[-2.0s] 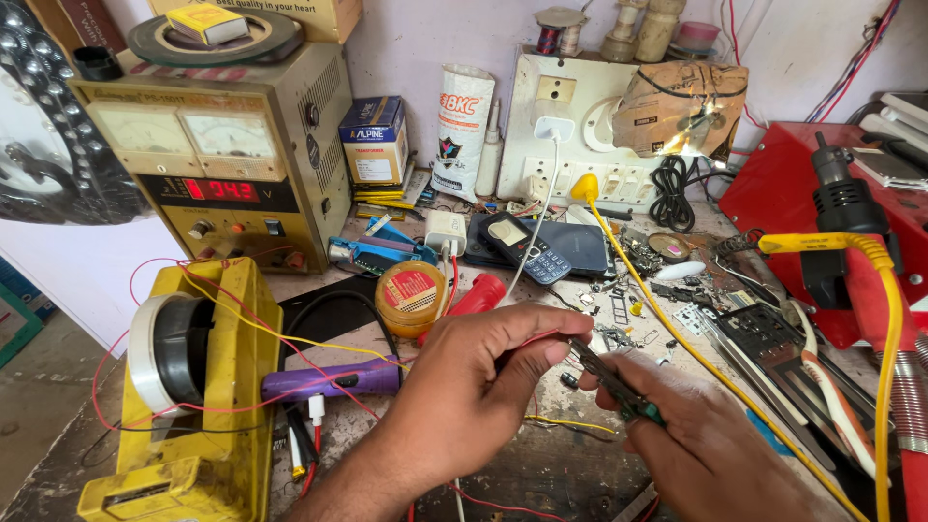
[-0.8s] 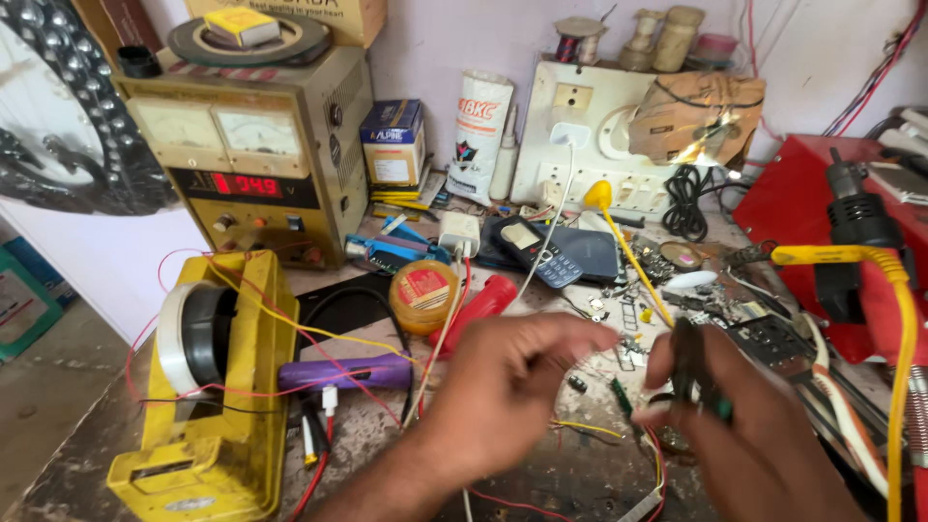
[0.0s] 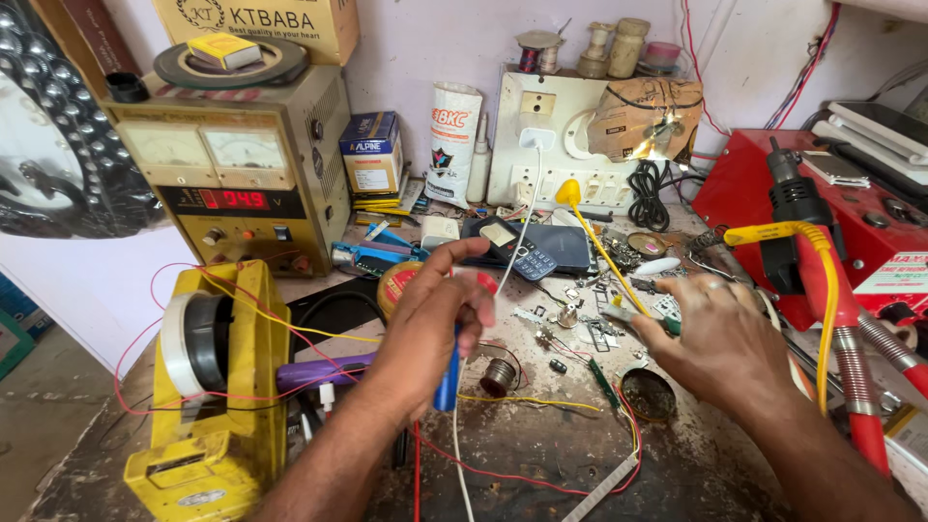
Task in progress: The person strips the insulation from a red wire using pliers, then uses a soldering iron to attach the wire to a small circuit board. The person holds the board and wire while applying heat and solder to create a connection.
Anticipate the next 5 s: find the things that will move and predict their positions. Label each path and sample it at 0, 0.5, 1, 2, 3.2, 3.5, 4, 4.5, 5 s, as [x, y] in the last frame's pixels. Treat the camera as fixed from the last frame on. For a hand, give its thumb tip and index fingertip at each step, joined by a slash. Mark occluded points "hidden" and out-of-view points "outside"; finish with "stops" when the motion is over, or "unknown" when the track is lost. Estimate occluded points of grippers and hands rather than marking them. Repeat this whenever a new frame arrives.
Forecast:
green-handled cutting pliers: [645, 322] [671, 331] stops
thin red wire with blue battery: [452, 362] [527, 326] [546, 343] hidden [394, 292] [530, 360] [544, 373] stops
left hand: [468, 281]/[486, 251] [525, 345]/[523, 256] [540, 351]/[545, 274] [515, 338]/[524, 323] [436, 266]/[454, 288] [577, 359]/[573, 375] [573, 373]/[573, 375] [584, 365]/[584, 371] [591, 365]/[588, 374]
right hand: [631, 318]/[662, 275] [562, 342]/[548, 318] [572, 348]/[559, 337] [615, 292]/[608, 306] [611, 330]/[613, 318] [602, 388]/[609, 370] [617, 369]/[613, 362] [628, 372]/[613, 359] [611, 377]/[608, 389]

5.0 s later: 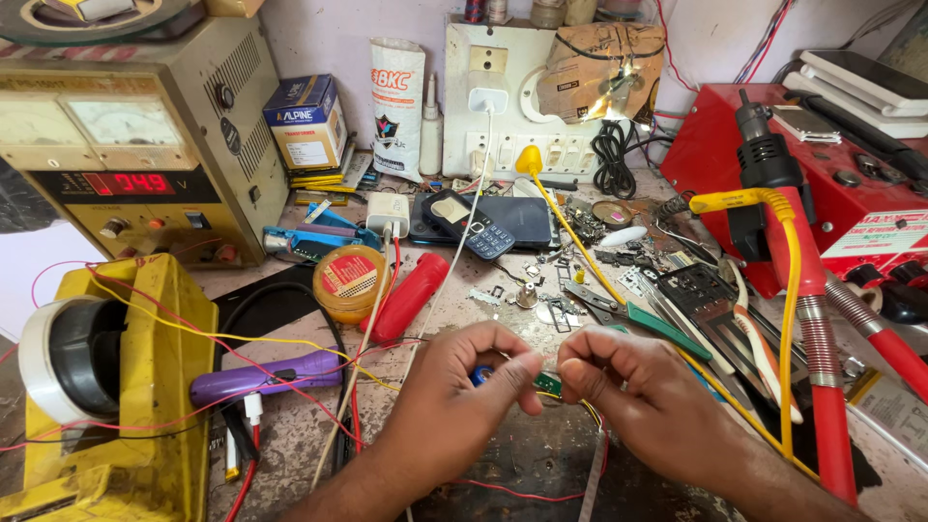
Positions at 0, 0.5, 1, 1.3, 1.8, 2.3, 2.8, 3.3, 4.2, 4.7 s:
thin red wire with blue battery: [490, 374] [506, 386] [506, 398] [506, 421] [491, 378] [508, 398] [505, 398] [505, 394] [504, 377] [505, 372]
small round open flux tin: [604, 385] [604, 385] [604, 385] [604, 385] [604, 385] [604, 385] [604, 385] [604, 385] [590, 342] [580, 340]
left hand: [539, 360]/[537, 369] [541, 385]/[535, 379] [525, 402]/[515, 399] [521, 433]/[511, 426] [520, 380]/[513, 369] [529, 397]/[521, 383] [525, 397]/[516, 386] [529, 403]/[519, 393] [534, 377]/[525, 369] [525, 364]/[514, 358]
right hand: [565, 369]/[563, 382] [572, 361]/[575, 366] [571, 412]/[550, 369] [568, 402]/[550, 367] [559, 396]/[557, 369] [558, 406]/[556, 377] [562, 407]/[557, 375] [565, 385]/[564, 374] [586, 383]/[570, 308] [560, 384]/[574, 291]

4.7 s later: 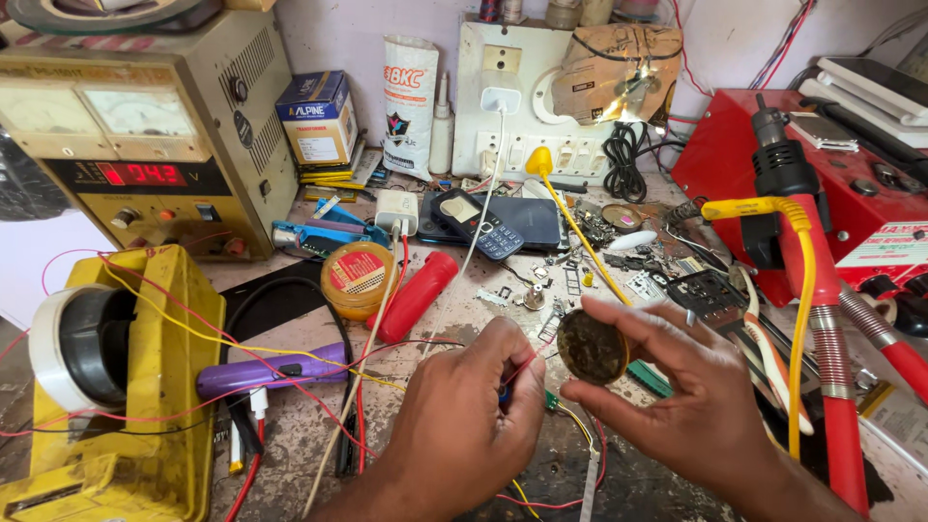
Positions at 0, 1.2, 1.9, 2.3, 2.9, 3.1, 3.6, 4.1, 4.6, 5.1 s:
thin red wire with blue battery: [515, 377] [526, 358] [512, 398] [499, 379] [499, 372] [495, 368] [438, 341] [488, 411] stops
small round open flux tin: [592, 347] [604, 353] [580, 386] [598, 356] [618, 399] stops
yellow soldering iron: [722, 209] [722, 209] [722, 209] [722, 209] [722, 209] [724, 199] [758, 220] [683, 367] [648, 363] [644, 361]
left hand: [535, 369]/[524, 363] [535, 375]/[537, 346] [543, 391]/[528, 382] [540, 362]/[527, 354] [523, 367]/[515, 362] [518, 364]/[510, 366] [468, 329]/[466, 336] [479, 415]/[479, 405] [469, 419]/[466, 413] [472, 417]/[469, 414]
right hand: [569, 390]/[586, 297] [615, 408]/[606, 310] [585, 458]/[579, 353] [600, 417]/[596, 317] [621, 331]/[657, 271] [672, 230]/[730, 204] [750, 229]/[741, 235] [705, 346]/[690, 339] [668, 349]/[656, 342] [663, 347]/[653, 337]

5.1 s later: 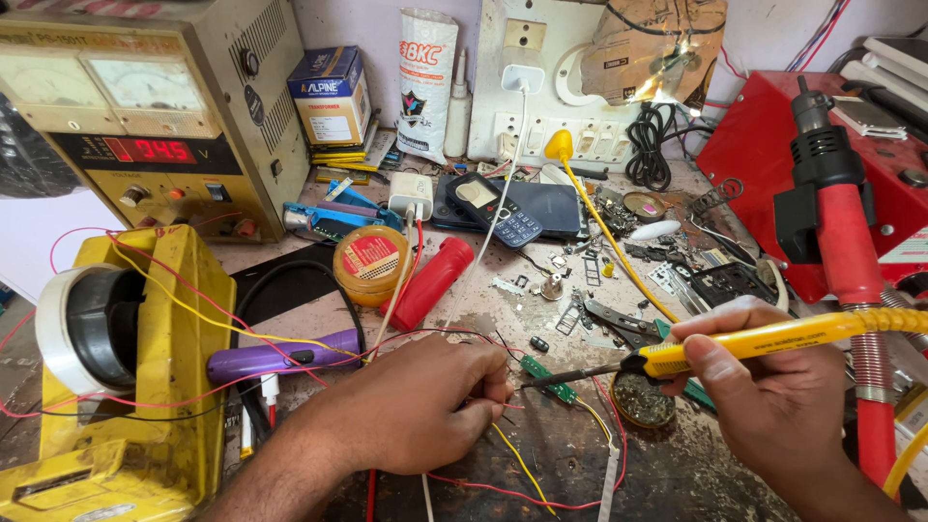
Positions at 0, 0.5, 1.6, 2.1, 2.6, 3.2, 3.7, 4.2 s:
yellow soldering iron: [676, 358] [675, 356] [786, 327] [785, 332] [765, 353] [739, 359] [728, 362] [725, 362]
left hand: [493, 412]/[489, 408] [492, 412]/[488, 406] [540, 395]/[531, 393] [549, 400]/[540, 394] [554, 406]/[538, 411] stops
right hand: [697, 343]/[685, 332] [696, 343]/[684, 332] [834, 308]/[808, 319] [826, 310]/[800, 313] [807, 341]/[785, 339] [770, 347]/[757, 338] [753, 352]/[744, 343] [750, 352]/[739, 343]

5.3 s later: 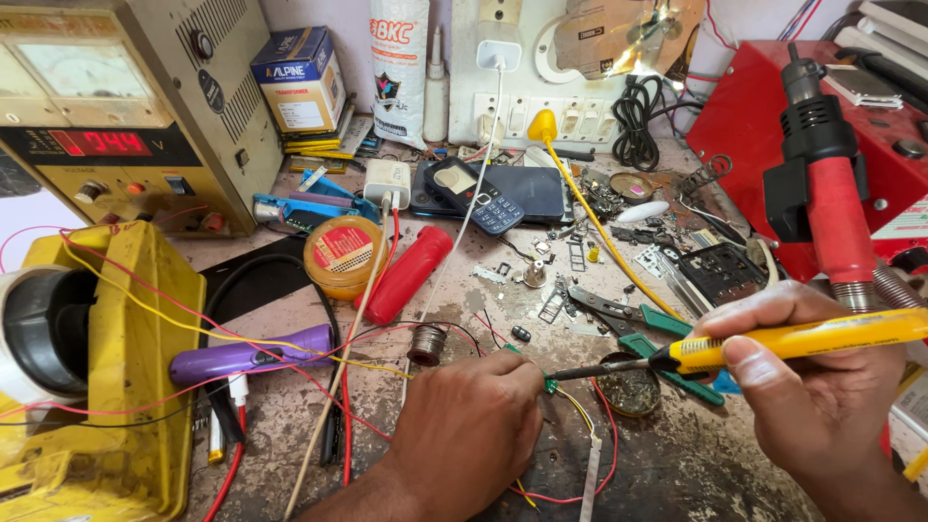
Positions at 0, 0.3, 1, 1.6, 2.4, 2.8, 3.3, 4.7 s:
thin red wire with blue battery: hidden hidden [519, 398] [508, 396] [509, 381] [504, 386] [507, 391] [500, 398]
small green circuit board: [539, 376] [539, 376] [539, 376] [539, 376] [539, 376] [546, 395] [546, 379] [546, 379]
yellow soldering iron: [706, 354] [732, 342] [762, 333] [758, 333] [607, 298] [577, 315] [691, 298] [705, 361]
left hand: [532, 404]/[516, 406] [531, 405]/[515, 406] [535, 408]/[537, 387] [524, 407]/[517, 399] [529, 388]/[526, 380] [532, 395]/[524, 382] [525, 405]/[520, 395] [522, 421]/[525, 411]
right hand: [736, 340]/[723, 334] [774, 328]/[754, 323] [813, 316]/[791, 318] [811, 321]/[788, 319] [566, 405]/[598, 344] [567, 406]/[580, 350] [700, 322]/[697, 271] [734, 362]/[727, 334]

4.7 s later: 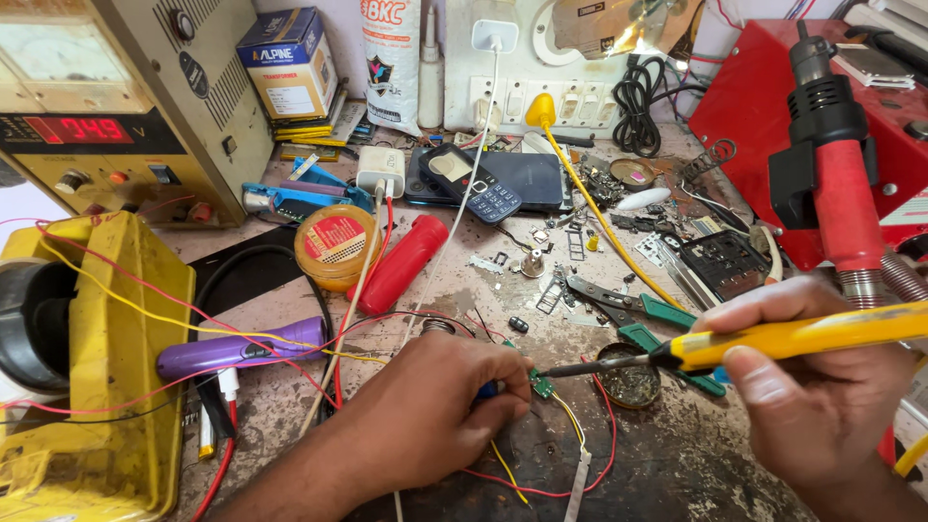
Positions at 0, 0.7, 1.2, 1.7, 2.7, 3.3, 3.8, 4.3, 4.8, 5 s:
yellow soldering iron: [706, 349] [742, 336] [772, 331] [749, 336] [703, 340] [702, 340] [693, 363] [696, 350] stops
left hand: [516, 412]/[518, 402] [523, 393]/[517, 388] [523, 389]/[513, 385] stops
right hand: [736, 350]/[729, 322] [791, 331]/[780, 322] [819, 328]/[794, 313] [795, 331]/[780, 315] [735, 334]/[728, 311] [731, 336]/[727, 314] [714, 370]/[713, 336] [723, 350]/[718, 326] [728, 348]/[725, 320] [723, 350]/[715, 325]

